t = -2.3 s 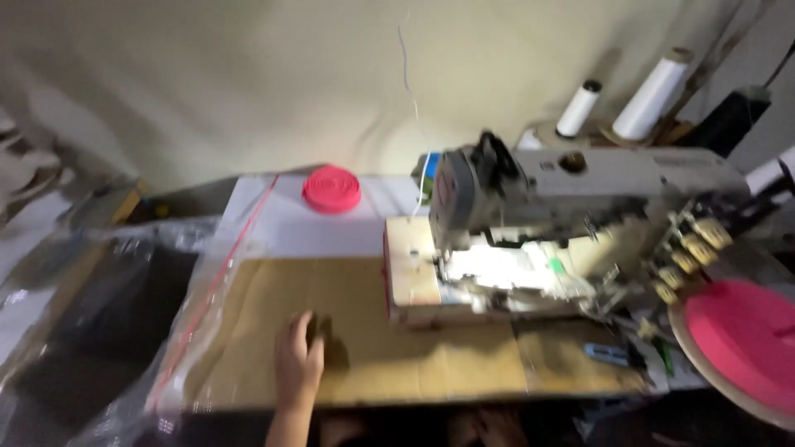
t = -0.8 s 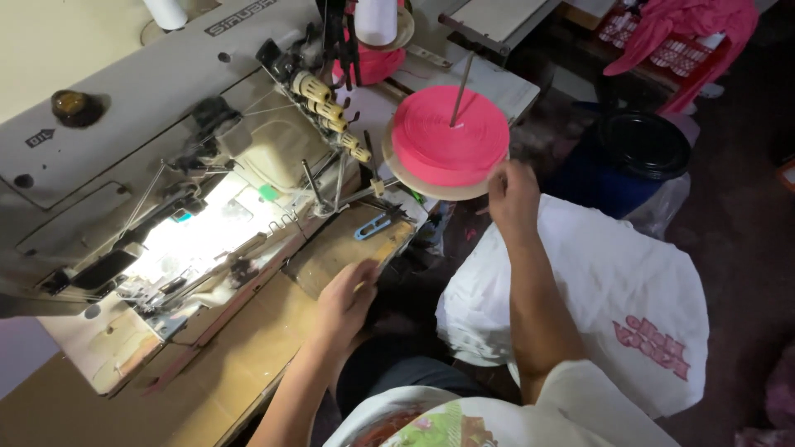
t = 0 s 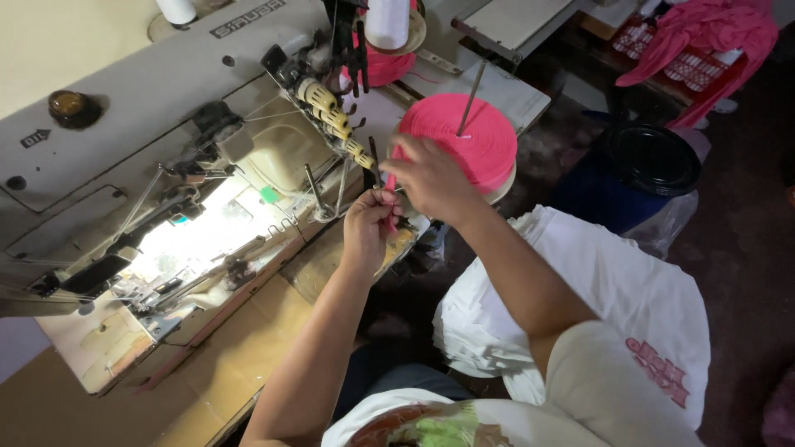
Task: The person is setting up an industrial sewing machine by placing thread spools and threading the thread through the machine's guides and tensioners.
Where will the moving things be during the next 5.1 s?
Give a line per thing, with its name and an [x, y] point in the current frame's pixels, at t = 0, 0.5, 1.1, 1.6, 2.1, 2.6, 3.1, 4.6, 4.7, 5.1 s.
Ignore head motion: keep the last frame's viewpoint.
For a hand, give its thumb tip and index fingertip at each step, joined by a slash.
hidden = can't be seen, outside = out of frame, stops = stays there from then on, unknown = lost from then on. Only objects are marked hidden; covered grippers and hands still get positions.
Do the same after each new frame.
pink binding tape: [393, 186] [375, 176] [367, 191] [306, 196] [328, 214] [298, 224] [300, 223] [293, 226] stops
metal tweezers: hidden hidden hidden hidden hidden hidden hidden [371, 218] [375, 217] [343, 268]
left hand: [391, 212]/[392, 200] [380, 195]/[375, 163] [350, 233]/[355, 205] [287, 210]/[294, 176] [306, 253]/[318, 225] [222, 302]/[233, 268] [212, 311]/[223, 276] [204, 322]/[213, 276] [203, 321]/[213, 276] [197, 327]/[205, 280]
right hand: [397, 177]/[383, 165] [377, 136]/[376, 137] [382, 172]/[368, 173] [313, 165]/[315, 165] [326, 188]/[310, 172] [288, 261]/[278, 251] [415, 222]/[413, 214] [384, 230]/[388, 225] [389, 230]/[394, 228] [355, 278]/[338, 259]

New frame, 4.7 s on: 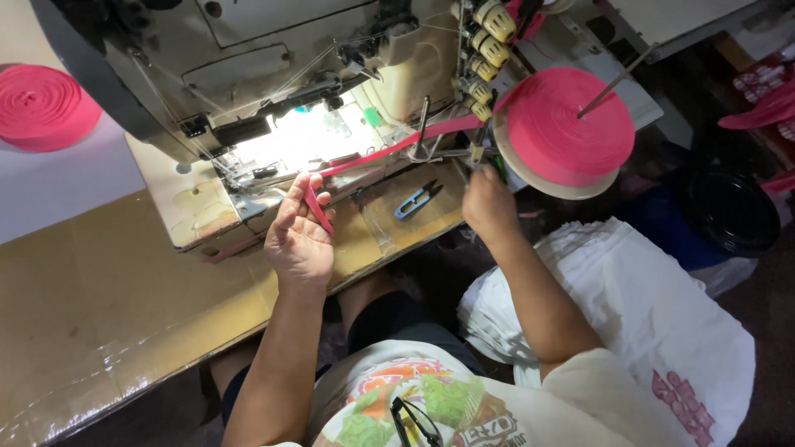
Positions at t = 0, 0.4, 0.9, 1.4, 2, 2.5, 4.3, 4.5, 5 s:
pink binding tape: [375, 155] [374, 155] [380, 155] [386, 153] [397, 150] [396, 149] [400, 147] [406, 151] [399, 150]
metal tweezers: [461, 171] [426, 209] [338, 177] [336, 177] [334, 174] [333, 173] [304, 198] [289, 208] [248, 218]
left hand: [291, 214]/[304, 176] [286, 218]/[295, 177] [289, 217]/[297, 177] [339, 205]/[321, 174] [349, 206]/[325, 177] [354, 205]/[324, 173] [353, 203]/[333, 184] [363, 206]/[344, 182] [353, 224]/[328, 185]
right hand: [470, 189]/[476, 189] [439, 222]/[427, 199] [365, 189]/[353, 174] [358, 186]/[343, 178] [355, 183]/[340, 172] [359, 183]/[345, 173] [348, 203]/[339, 173] [333, 204]/[328, 175] [313, 200]/[322, 186]

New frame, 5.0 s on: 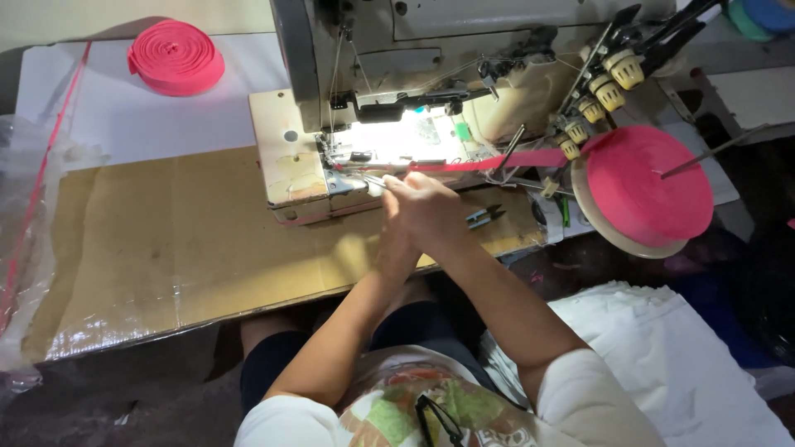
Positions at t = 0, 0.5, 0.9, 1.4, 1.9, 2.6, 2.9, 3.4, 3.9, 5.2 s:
pink binding tape: [472, 165] [474, 166] [478, 167] [458, 162] [467, 163] [535, 103] [535, 103] hidden hidden hidden
metal tweezers: [369, 179] [357, 177] [352, 215] [403, 245] [420, 245] [477, 71] hidden hidden hidden hidden
left hand: [426, 218]/[413, 177] [377, 240]/[378, 224] [327, 176]/[318, 167] [271, 175]/[266, 177] [235, 201]/[233, 199] outside outside outside outside outside
right hand: [407, 184]/[416, 174] [389, 201]/[374, 179] [366, 221]/[348, 215] [399, 243]/[399, 233] [409, 245]/[411, 231] outside outside outside outside outside

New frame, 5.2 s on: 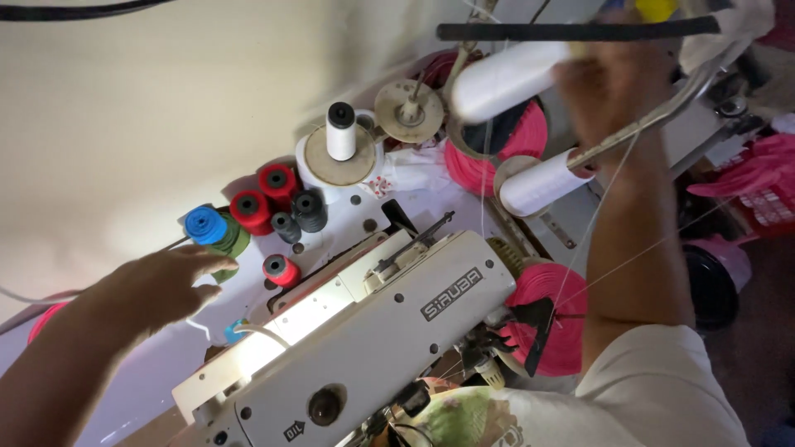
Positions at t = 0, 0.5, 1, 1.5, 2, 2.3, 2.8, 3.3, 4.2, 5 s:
large white thread cone: [515, 77] [525, 68] [533, 60] [540, 53] stops
slim red thread spool: [281, 271] [281, 271] [281, 271] [285, 278] [294, 234] [351, 196] [349, 203] [229, 255] [239, 259] [247, 259]
left hand: [213, 286]/[232, 266] [214, 281]/[237, 261] [222, 275]/[233, 264] [262, 296]/[293, 265] [268, 236]/[293, 206] [317, 204]/[350, 167] [322, 199]/[350, 170] [205, 253]/[232, 236] [236, 269]/[247, 236] [263, 222]/[251, 189]

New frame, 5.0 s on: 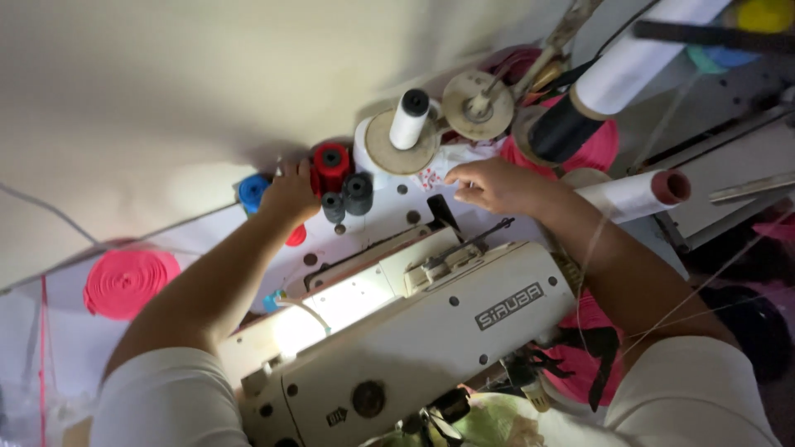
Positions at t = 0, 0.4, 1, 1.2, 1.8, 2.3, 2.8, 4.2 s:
thick red thread spool: [307, 178] [283, 163] [518, 104] [518, 93] [503, 125] [555, 34] [507, 79] [525, 82]
left hand: [313, 198]/[305, 164] [284, 172]/[266, 135] [485, 113]/[464, 80] [491, 102]/[465, 75] [476, 128]/[498, 80] [553, 42]/[553, 19] [492, 85]/[504, 37] [502, 74]/[508, 85]
right hand: [458, 194]/[444, 181] [475, 182]/[462, 170] [499, 179]/[461, 141] [505, 157]/[487, 169] [610, 78]/[591, 93] [550, 52]/[544, 58] [505, 92]/[505, 91] outside

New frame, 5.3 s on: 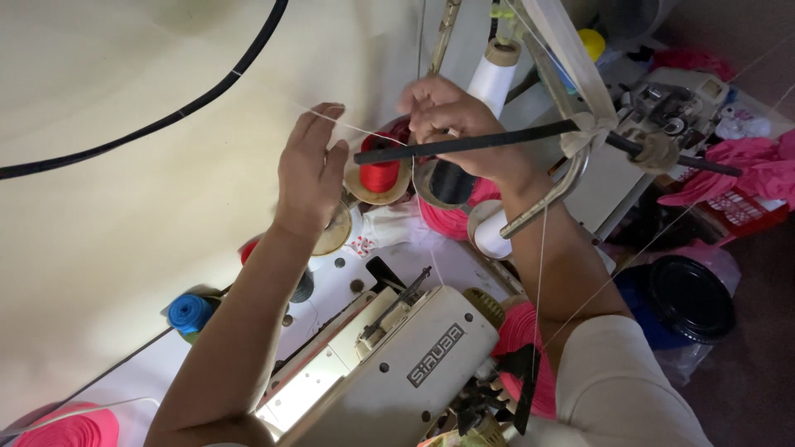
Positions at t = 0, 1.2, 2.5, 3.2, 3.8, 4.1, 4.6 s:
left hand: [342, 148]/[347, 116] [308, 110]/[324, 92] [322, 119]/[310, 137] [304, 113]/[309, 124] [296, 112]/[303, 117] [314, 110]/[319, 122] [325, 116]/[330, 123]
right hand: [417, 142]/[417, 150] [322, 98]/[335, 114] [374, 102]/[333, 89] [372, 97]/[347, 102] [400, 82]/[362, 84] [372, 101]/[335, 78] [343, 108]/[324, 106]

